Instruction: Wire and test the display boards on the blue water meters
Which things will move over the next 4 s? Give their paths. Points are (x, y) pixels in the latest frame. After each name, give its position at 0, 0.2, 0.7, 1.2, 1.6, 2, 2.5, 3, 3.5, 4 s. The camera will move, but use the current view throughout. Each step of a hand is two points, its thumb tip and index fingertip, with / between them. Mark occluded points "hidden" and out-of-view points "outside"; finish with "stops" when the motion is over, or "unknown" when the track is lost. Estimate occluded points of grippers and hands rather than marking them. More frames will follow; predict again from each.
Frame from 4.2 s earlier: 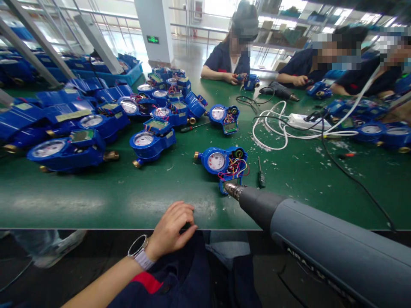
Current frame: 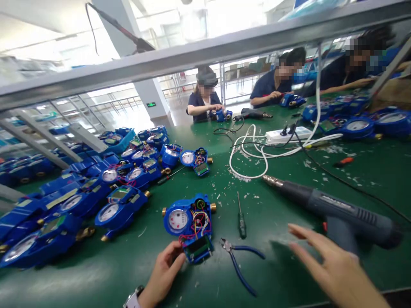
blue water meter with wired display board: (190, 222) (191, 220) (191, 218) (190, 221) (190, 220) (188, 223) (186, 233) (188, 231) stops
green-handled screwdriver: (241, 220) (241, 220) (245, 219) (265, 252) (228, 258) (219, 260) (223, 300) outside outside outside
left hand: (186, 251)/(188, 248) (186, 251)/(188, 250) (188, 254)/(189, 255) (192, 261)/(197, 246) (194, 260)/(201, 249) (194, 274)/(203, 239) outside/(205, 258) outside/(204, 258) outside/(203, 266) outside/(203, 266)
right hand: (296, 244)/(293, 228) (241, 234)/(241, 213) (255, 231)/(248, 225) (251, 281)/(251, 264) (202, 266)/(217, 261) (199, 270)/(208, 248) outside/(214, 297) outside outside outside

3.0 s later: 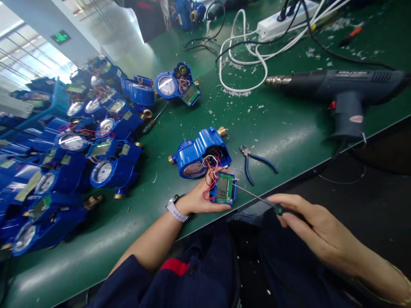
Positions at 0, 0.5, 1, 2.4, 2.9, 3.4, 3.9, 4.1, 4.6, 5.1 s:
green-handled screwdriver: (268, 204) (250, 210) (247, 209) (243, 208) (239, 212) stops
left hand: (230, 209)/(228, 171) (228, 215)/(230, 176) (229, 215)/(231, 176) (231, 213)/(230, 176) (230, 215)/(232, 182) (222, 216)/(229, 171) (228, 210)/(229, 174) (229, 208)/(227, 174) stops
right hand: (282, 215)/(265, 199) (271, 222)/(252, 214) (274, 217)/(255, 213) (270, 216)/(250, 213) (256, 220)/(242, 215) (260, 220)/(240, 213) (278, 229)/(243, 212) (265, 224)/(241, 215) (263, 224)/(241, 212) (256, 223)/(240, 210)

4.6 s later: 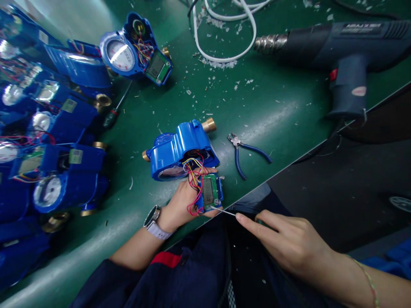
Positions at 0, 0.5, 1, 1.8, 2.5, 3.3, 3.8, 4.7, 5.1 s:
green-handled screwdriver: (232, 214) (230, 213) (224, 207) (235, 210) (235, 212) (231, 216) hidden hidden hidden
left hand: (222, 209)/(216, 173) (221, 208)/(215, 173) (225, 216)/(218, 174) (223, 217)/(219, 176) (223, 218)/(221, 177) (220, 220)/(223, 181) (222, 225)/(220, 180) (224, 232)/(219, 173) (225, 219)/(216, 176)
right hand: (260, 227)/(234, 216) (252, 226)/(232, 213) (245, 219)/(228, 208) (266, 218)/(243, 213) (258, 218)/(238, 219) (255, 224)/(235, 219) (240, 219)/(209, 213) (245, 219)/(212, 213) (243, 220)/(212, 209)

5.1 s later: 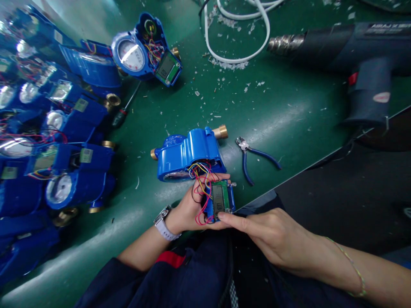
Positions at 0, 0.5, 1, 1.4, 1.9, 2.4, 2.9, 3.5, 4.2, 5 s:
blue water meter with wired display board: (191, 157) (190, 157) (191, 157) (190, 157) (190, 157) (189, 158) (188, 156) (185, 150) (188, 146) (183, 150)
green-handled screwdriver: hidden hidden (237, 219) hidden hidden hidden (187, 171) (176, 176) (178, 170) (176, 172)
left hand: (231, 227)/(224, 182) (233, 230)/(219, 182) (231, 237)/(220, 182) (233, 235)/(225, 181) (232, 244)/(223, 180) (222, 236)/(227, 180) (185, 220)/(209, 203) (182, 207)/(208, 213) (200, 201)/(202, 169) (191, 207)/(203, 177)
right hand: (249, 228)/(218, 215) (247, 229)/(219, 215) (263, 227)/(240, 219) (256, 223)/(234, 218) (243, 223)/(213, 215) (240, 213)/(207, 203) (194, 191)/(190, 188) (183, 187)/(188, 181) (188, 189)/(191, 181) (183, 177)/(193, 183)

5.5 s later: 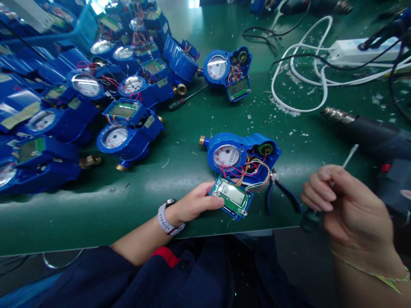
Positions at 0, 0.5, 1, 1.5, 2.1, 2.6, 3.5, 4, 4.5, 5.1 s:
blue water meter with wired display board: (241, 163) (242, 162) (238, 164) (224, 168) (219, 176) stops
green-handled screwdriver: (326, 193) (271, 256) (267, 201) (235, 209) (204, 203) (216, 205) (216, 204) (216, 204) (213, 203) (215, 201)
left hand: (226, 202)/(241, 194) (220, 197)/(228, 180) (207, 177)/(211, 171) (208, 215)/(195, 174) (188, 222)/(189, 185) (196, 226)/(201, 186) (197, 219)/(202, 188) stops
right hand: (321, 163)/(323, 182) (271, 245)/(261, 249) (251, 206)/(246, 205) (223, 219)/(216, 208) (222, 220)/(210, 209) (230, 220)/(220, 210) unknown

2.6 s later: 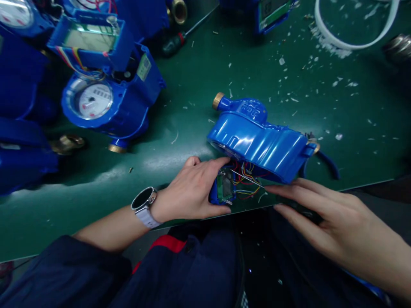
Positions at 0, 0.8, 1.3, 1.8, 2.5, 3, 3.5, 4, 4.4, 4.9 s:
blue water meter with wired display board: (256, 148) (254, 147) (254, 146) (254, 145) (253, 145) (255, 145) (260, 140) stops
green-handled screwdriver: (258, 184) (255, 182) (253, 182) (248, 181) (250, 178) (252, 176) (254, 175) (254, 175) (256, 174) (293, 183)
left hand: (230, 208)/(231, 163) (228, 199)/(230, 164) (226, 198)/(228, 166) (227, 197)/(229, 167) (228, 197)/(230, 167) (226, 200)/(231, 166) (228, 193)/(230, 160) (227, 199)/(231, 161) (227, 201)/(231, 160) (232, 205)/(229, 153)

